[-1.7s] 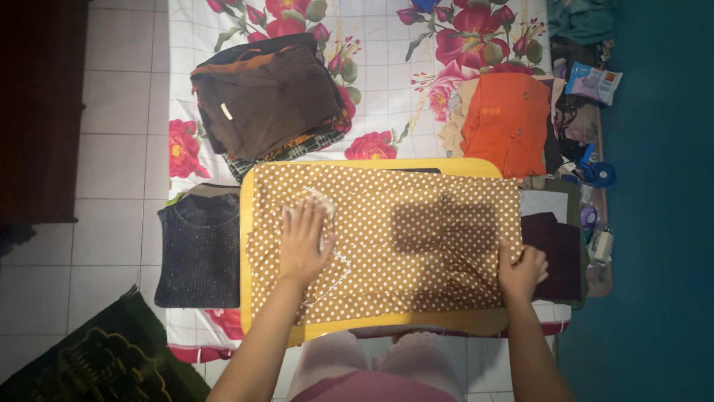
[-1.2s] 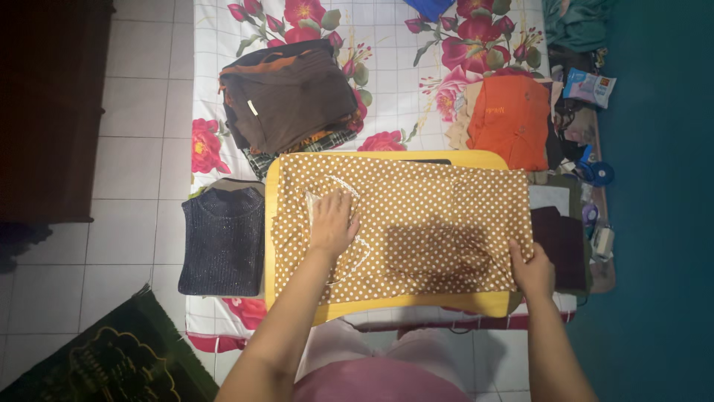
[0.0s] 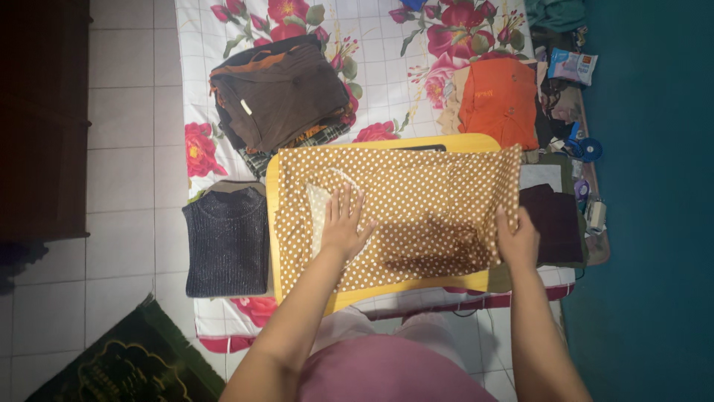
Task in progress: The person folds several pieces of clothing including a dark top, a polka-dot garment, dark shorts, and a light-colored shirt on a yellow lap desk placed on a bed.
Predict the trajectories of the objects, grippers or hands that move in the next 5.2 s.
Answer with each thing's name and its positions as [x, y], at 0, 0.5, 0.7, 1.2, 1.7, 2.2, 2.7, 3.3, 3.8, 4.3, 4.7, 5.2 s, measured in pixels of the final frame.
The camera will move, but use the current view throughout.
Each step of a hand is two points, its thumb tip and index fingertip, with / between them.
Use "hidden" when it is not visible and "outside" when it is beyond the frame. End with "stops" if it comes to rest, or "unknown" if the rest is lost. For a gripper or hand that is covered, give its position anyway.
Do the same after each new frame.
tan polka-dot garment: [398, 216] [351, 218] [352, 215] [365, 224] [362, 235] [367, 229] [363, 239] [366, 185] [360, 191] [364, 196] [365, 200] [367, 202]
left hand: [373, 220]/[360, 192] [284, 206]/[305, 208] [315, 225]/[306, 204] [341, 223]/[336, 199] [356, 236]/[350, 211] [365, 256]/[351, 224] [325, 215]/[303, 223] [311, 256]/[315, 255] [334, 192]/[333, 184] [337, 228]/[305, 205] [342, 251]/[336, 255] [322, 243]/[315, 231]
right hand: [498, 210]/[504, 216] [339, 253]/[345, 224] [377, 203]/[390, 183] [384, 250]/[417, 234] [365, 215]/[369, 206] [393, 242]/[402, 212] [386, 200]/[407, 193] [448, 236]/[448, 222] [385, 173]/[396, 153] [410, 197]/[429, 175] [371, 276]/[368, 225] [413, 208]/[410, 202]

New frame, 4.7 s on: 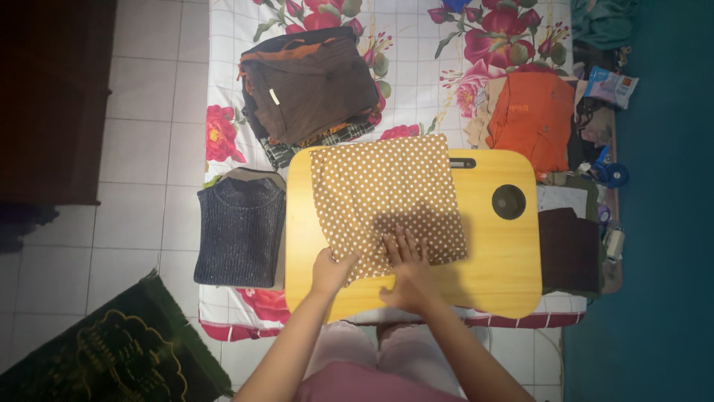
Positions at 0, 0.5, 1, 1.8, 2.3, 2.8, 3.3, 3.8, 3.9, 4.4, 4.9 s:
tan polka-dot garment: [387, 207] [391, 211] [415, 229] [464, 87] [426, 109] [431, 118] stops
maroon pants with white lettering: [570, 250] [570, 250] [570, 250] [570, 250] [570, 250] [570, 250] [570, 250] [553, 256] [562, 258] [667, 242] [456, 264]
left hand: [356, 255]/[349, 257] [344, 251]/[337, 237] [391, 263]/[378, 270] [417, 73]/[407, 58] [386, 139]/[376, 137] [506, 233]/[514, 221] [564, 283]/[571, 277] [560, 282]/[563, 274] [560, 282]/[562, 274] [576, 267]/[565, 251] [375, 269]/[371, 258]
right hand: [382, 285]/[387, 233] [439, 225]/[435, 218] [474, 255]/[465, 245] [524, 80]/[528, 70] [476, 135]/[477, 129] [515, 244]/[526, 227] [544, 281]/[546, 281] [547, 281]/[568, 282] [557, 277]/[577, 279] [597, 294]/[597, 281] [478, 291]/[501, 268]

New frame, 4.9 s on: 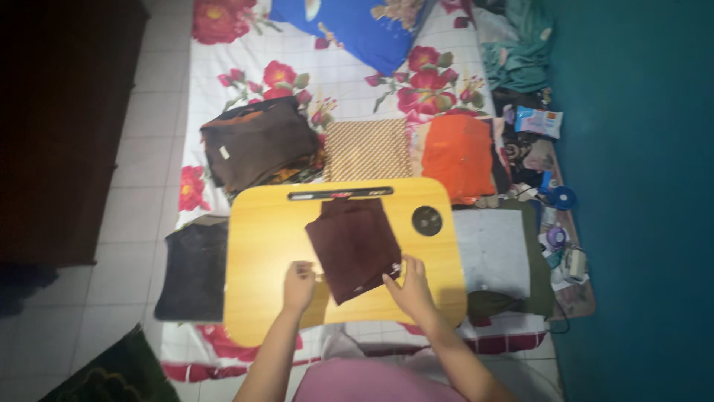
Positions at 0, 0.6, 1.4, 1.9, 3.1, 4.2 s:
maroon pants with white lettering: [355, 248] [336, 243] [335, 255] [340, 223] [330, 116] [318, 233]
left hand: [311, 272]/[309, 263] [327, 275]/[322, 263] [291, 273]/[295, 267] [276, 270]/[281, 271] [153, 116]/[171, 97] [283, 294]/[284, 279]
right hand: [386, 276]/[404, 255] [307, 292]/[311, 276] [393, 251]/[394, 243] [411, 168]/[417, 146] [506, 129]/[507, 118] [427, 265]/[425, 240]

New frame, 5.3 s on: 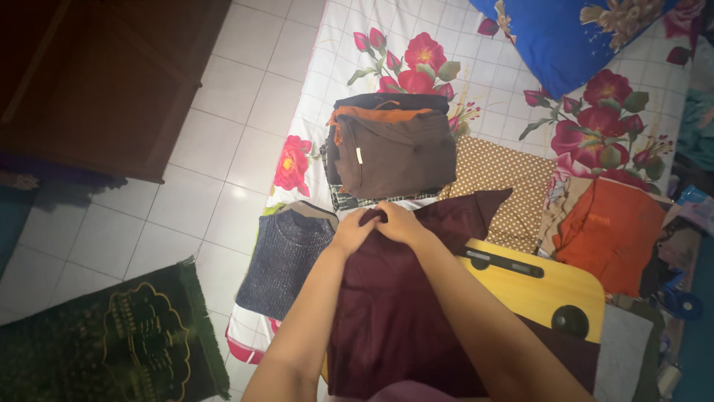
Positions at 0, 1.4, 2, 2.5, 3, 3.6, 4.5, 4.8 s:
maroon pants with white lettering: [407, 307] [451, 358] [449, 361] [462, 349] [464, 350] [459, 344] [452, 334] [449, 337]
left hand: [376, 219]/[366, 207] [337, 386]/[346, 364] outside/[387, 366] [363, 354]/[351, 342] [332, 334]/[321, 336] [354, 310]/[326, 297] [383, 326]/[372, 288] [361, 326]/[354, 289]
right hand: [376, 222]/[377, 208] outside outside/[578, 389] outside [502, 401]/[507, 392] [463, 296]/[482, 285] [459, 337]/[472, 318] [500, 364]/[520, 343]

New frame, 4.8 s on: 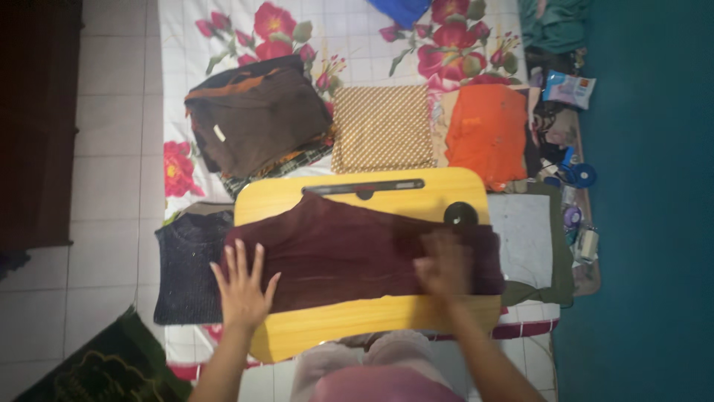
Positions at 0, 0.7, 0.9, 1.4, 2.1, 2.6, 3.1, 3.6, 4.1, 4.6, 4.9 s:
maroon pants with white lettering: [363, 255] [370, 257] [364, 255] [470, 252] [407, 255] [394, 262] [399, 252] [355, 271] [341, 266] [359, 271] [362, 269]
left hand: [278, 275]/[258, 243] [339, 297]/[358, 262] [342, 299]/[365, 266] [384, 306]/[386, 268] [373, 263]/[353, 256] [371, 276]/[360, 249] [340, 286]/[323, 266] [313, 274]/[327, 281] [323, 281]/[308, 289] [330, 290]/[329, 312] [320, 284]/[322, 296]
right hand: [419, 262]/[430, 238] [526, 234]/[529, 237] [490, 238]/[473, 247] [613, 231]/[638, 238] [466, 250]/[479, 238] [415, 247]/[423, 225] [455, 252]/[481, 248] [363, 305]/[370, 284] [359, 285]/[359, 248] [353, 296]/[355, 254] [357, 296]/[362, 257]

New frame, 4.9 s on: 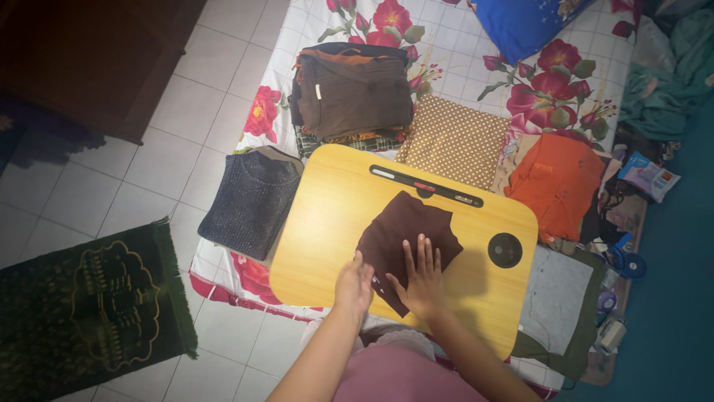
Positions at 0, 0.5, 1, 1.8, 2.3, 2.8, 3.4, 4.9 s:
maroon pants with white lettering: [407, 249] [405, 250] [414, 265] [431, 207] [444, 173] [444, 175] [461, 147] [461, 147]
left hand: [356, 253]/[354, 264] [360, 245]/[333, 246] [397, 276]/[392, 266] [400, 189]/[400, 189] [413, 147]/[413, 150] [421, 151]/[418, 153] [454, 195]/[457, 190] [556, 322]/[572, 312]
right hand: [388, 275]/[408, 241] [383, 271]/[409, 240] [431, 277]/[469, 272] [456, 212]/[464, 209] [468, 176]/[467, 177] [474, 174]/[476, 170] [472, 235]/[493, 222] [552, 341]/[566, 327]

